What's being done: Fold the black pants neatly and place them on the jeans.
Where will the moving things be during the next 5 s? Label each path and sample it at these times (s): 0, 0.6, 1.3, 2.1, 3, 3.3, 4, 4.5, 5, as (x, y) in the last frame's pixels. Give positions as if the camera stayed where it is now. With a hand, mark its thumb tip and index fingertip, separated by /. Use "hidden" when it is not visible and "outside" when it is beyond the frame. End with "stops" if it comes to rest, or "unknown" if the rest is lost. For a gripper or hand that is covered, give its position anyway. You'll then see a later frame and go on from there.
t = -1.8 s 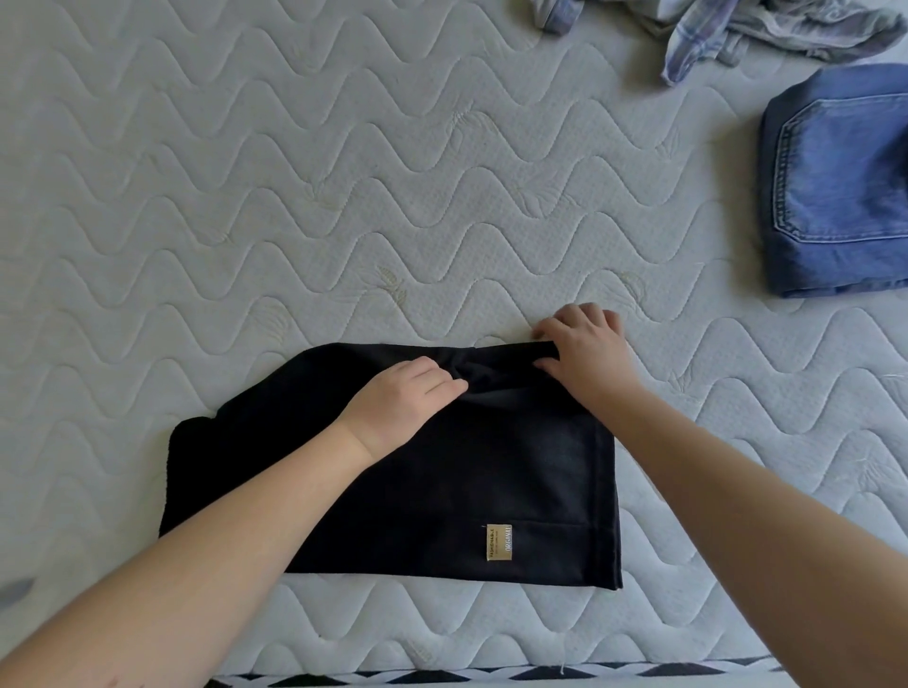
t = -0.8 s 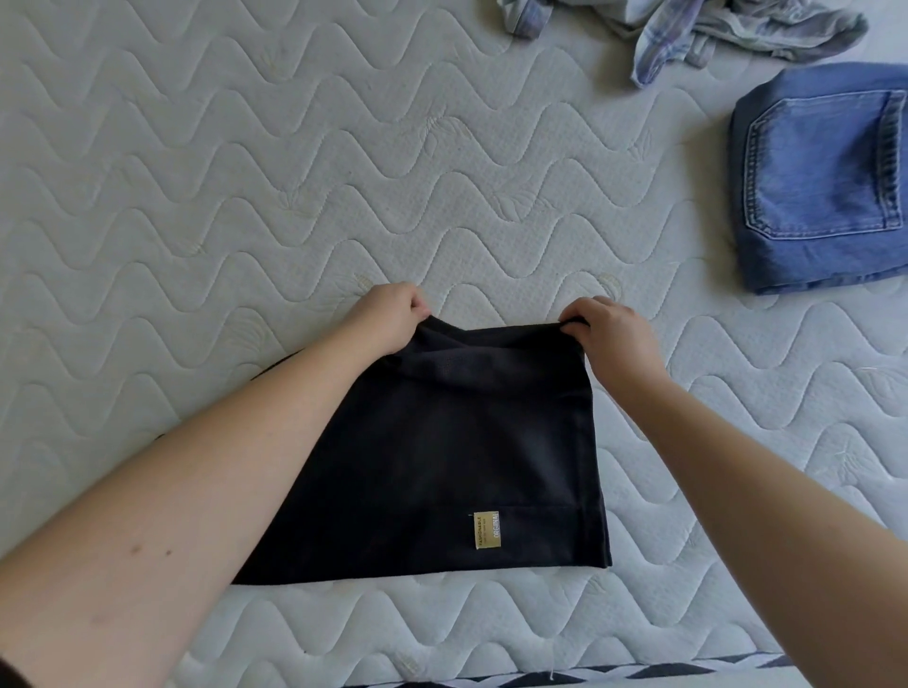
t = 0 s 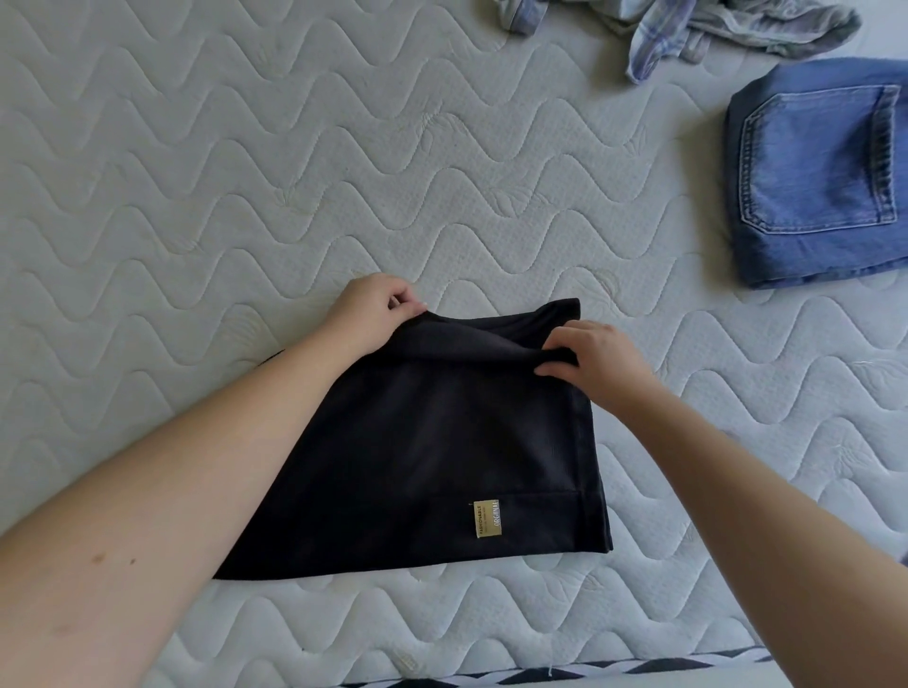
black pants: (397, 454) (403, 453) (400, 494) (337, 494) (378, 447) (377, 454) (340, 484) (387, 488) (371, 482)
left hand: (421, 305)/(411, 315) (426, 327)/(416, 314) (409, 426)/(422, 402) (449, 470)/(412, 443) (412, 477)/(420, 465) (412, 484)/(416, 478) (440, 442)/(426, 391) (371, 457)/(360, 406) (296, 455)/(288, 403)
right hand: (538, 367)/(548, 355) (532, 332)/(537, 296) (588, 414)/(568, 401) (597, 460)/(593, 456) (612, 441)/(609, 454) (608, 451)/(610, 465) (476, 437)/(481, 391) (538, 423)/(546, 384) (430, 485)/(420, 419)

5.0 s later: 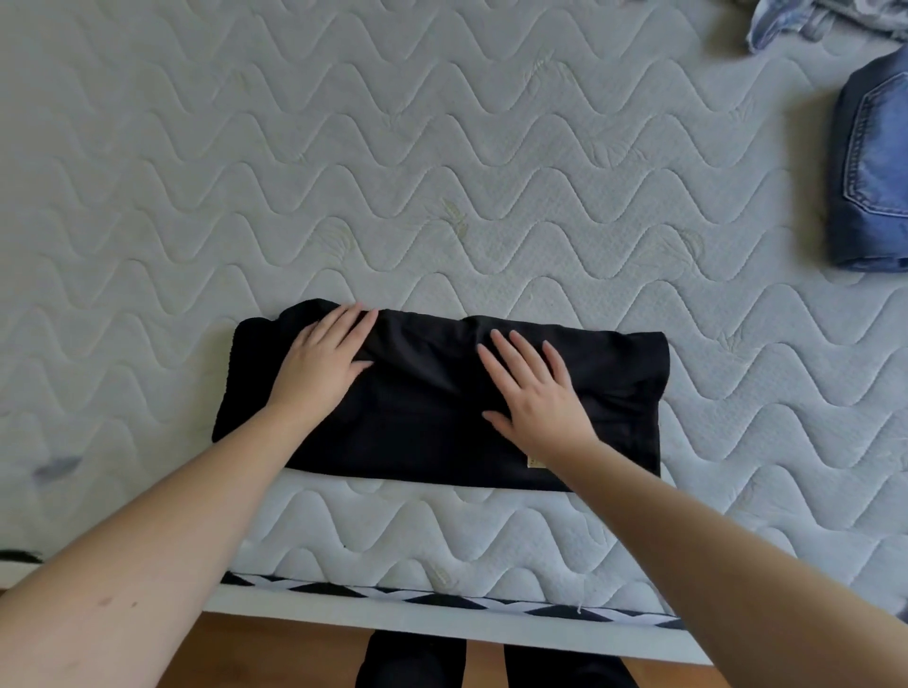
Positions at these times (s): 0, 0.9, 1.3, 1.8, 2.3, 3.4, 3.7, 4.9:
black pants: (433, 400) (434, 402) (429, 404) (438, 403) (428, 400) (401, 409) (324, 402) (320, 399)
left hand: (364, 365)/(366, 314) (357, 332)/(383, 306) (326, 354)/(365, 321) (398, 368)/(394, 349) (512, 412)/(526, 369) (501, 388)/(519, 383) (389, 343)/(439, 340) (253, 356)/(252, 349)
right hand: (489, 412)/(491, 346) (520, 358)/(516, 315) (502, 405)/(485, 354) (562, 394)/(574, 358) (636, 379)/(667, 382) (577, 363)/(573, 317) (442, 349)/(433, 295) (373, 340)/(388, 311)

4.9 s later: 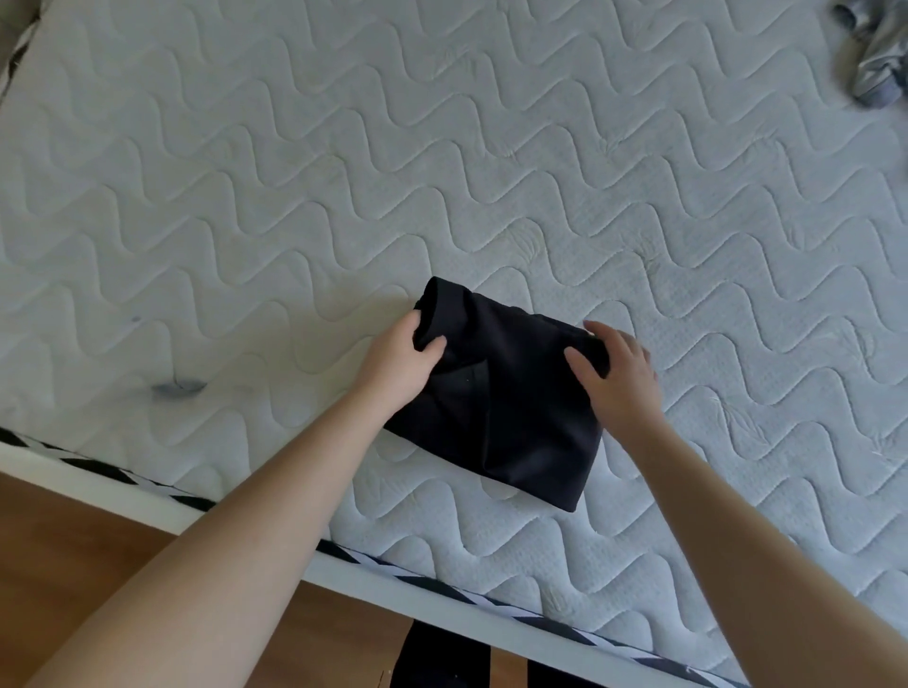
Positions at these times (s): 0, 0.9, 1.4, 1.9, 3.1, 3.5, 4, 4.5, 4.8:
black pants: (497, 394) (501, 399) (579, 388) (706, 322) (649, 400) (774, 475) outside hidden hidden
left hand: (444, 334)/(442, 327) (472, 350)/(427, 302) (502, 349)/(506, 320) (597, 336)/(611, 293) (590, 383)/(570, 359) (704, 445)/(667, 405) outside/(906, 623) unknown
right hand: (571, 352)/(582, 327) (574, 365)/(587, 366) (673, 370)/(666, 352) (785, 397)/(819, 365) (716, 420)/(737, 415) (864, 504)/(901, 488) outside unknown

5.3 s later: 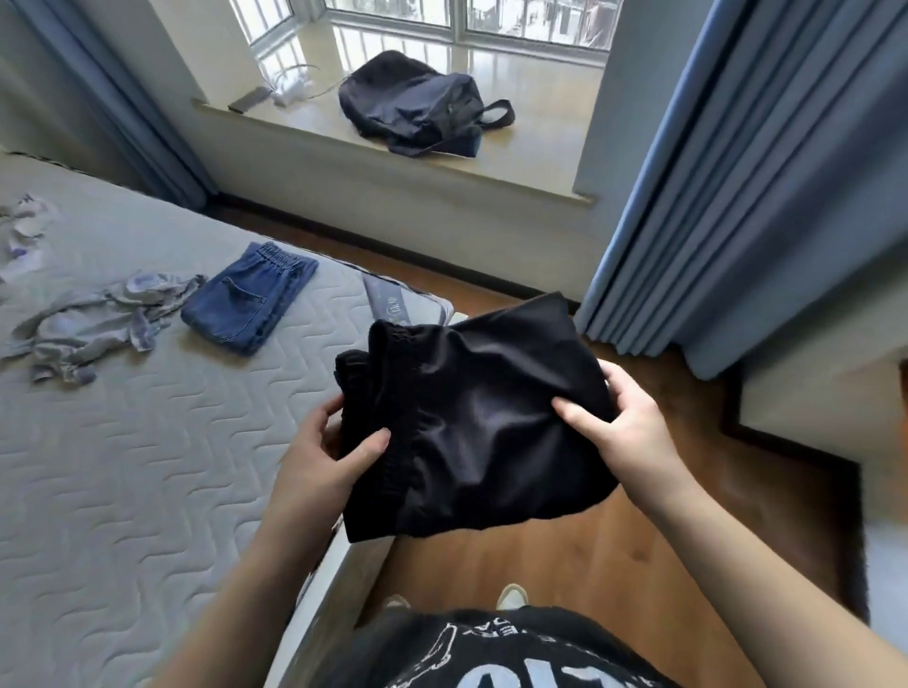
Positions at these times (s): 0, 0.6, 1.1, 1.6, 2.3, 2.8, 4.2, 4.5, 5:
black pants: (477, 423) (499, 262) (474, 183) (480, 124) (397, 139) (323, 151) (247, 275) (249, 279) (244, 267)
left hand: (387, 436)/(365, 393) (428, 277)/(414, 256) (414, 210)/(404, 191) (442, 145)/(411, 150) (365, 185)/(329, 175) (295, 193)/(260, 186) (232, 305)/(220, 333) (232, 320)/(225, 330) (226, 279)/(207, 274)
right hand: (555, 404)/(569, 363) (566, 275)/(580, 245) (530, 189)/(542, 161) (515, 126)/(518, 102) (421, 128)/(413, 111) (346, 139)/(336, 123) (274, 260)/(276, 255) (277, 269)/(283, 264) (247, 250)/(238, 238)

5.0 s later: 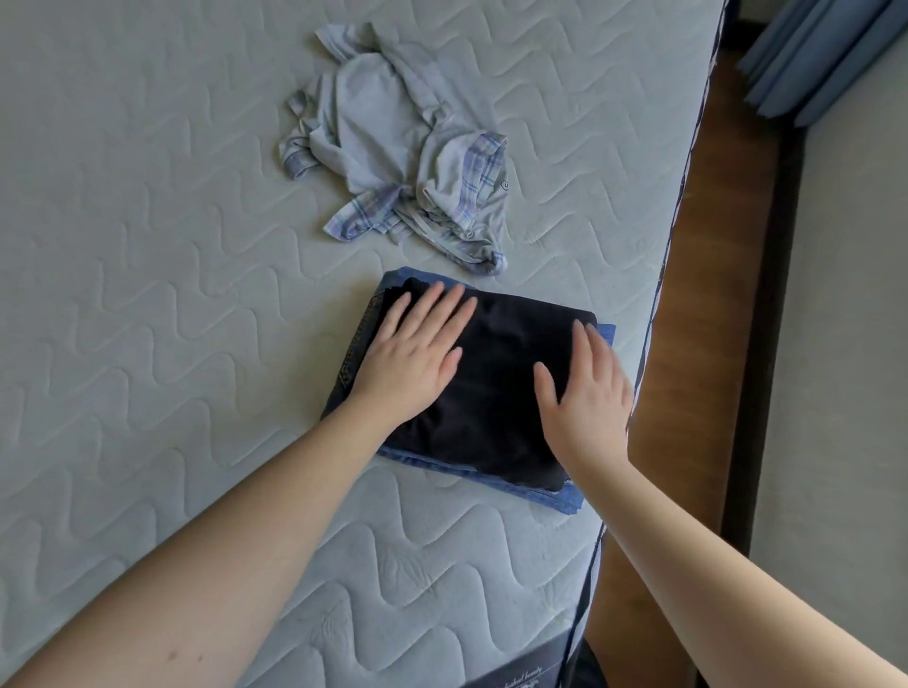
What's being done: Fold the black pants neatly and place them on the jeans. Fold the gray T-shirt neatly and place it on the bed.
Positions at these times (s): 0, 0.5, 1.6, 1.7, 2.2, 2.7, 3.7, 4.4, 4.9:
black pants: (482, 386) (476, 386) (457, 374) stops
left hand: (456, 344)/(462, 297) (453, 352)/(447, 303) outside outside unknown
right hand: (544, 364)/(583, 324) (500, 358)/(536, 319) outside unknown

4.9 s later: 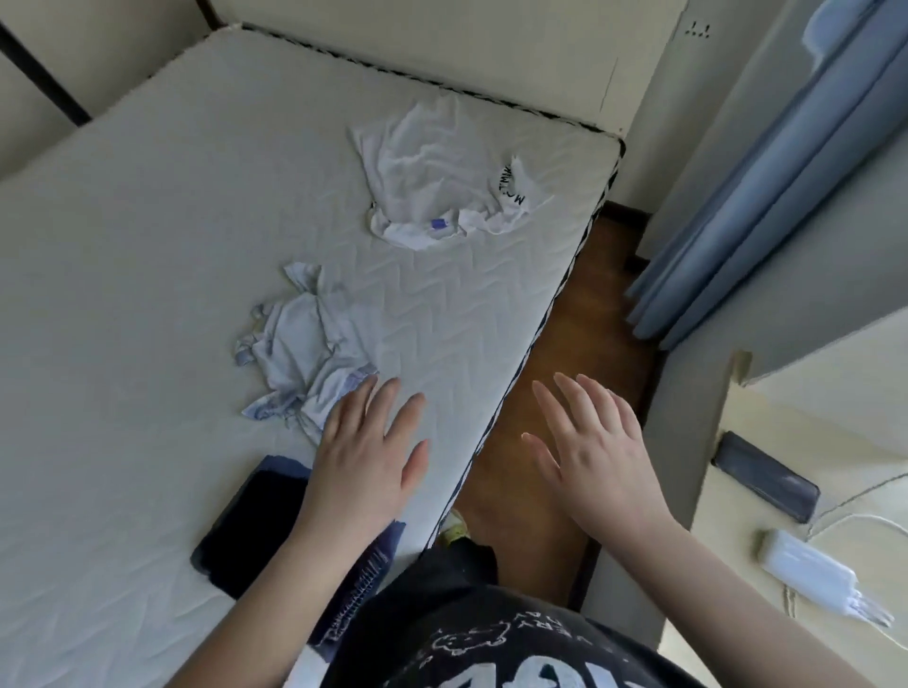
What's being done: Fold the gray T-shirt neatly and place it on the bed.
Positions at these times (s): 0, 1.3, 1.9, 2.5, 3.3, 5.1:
gray T-shirt with plaid trim: (309, 352) (309, 352) (309, 352) (310, 344) (357, 288) (322, 232)
left hand: (417, 438)/(408, 400) (324, 309)/(305, 310) (351, 381)/(320, 370) (344, 398)/(331, 382) (281, 263)/(298, 265) (311, 246)/(312, 242)
right hand: (533, 437)/(547, 392) (376, 241)/(363, 236) (339, 324)/(314, 312) (356, 337)/(357, 333) (348, 230)/(359, 222) (303, 60)/(293, 107)

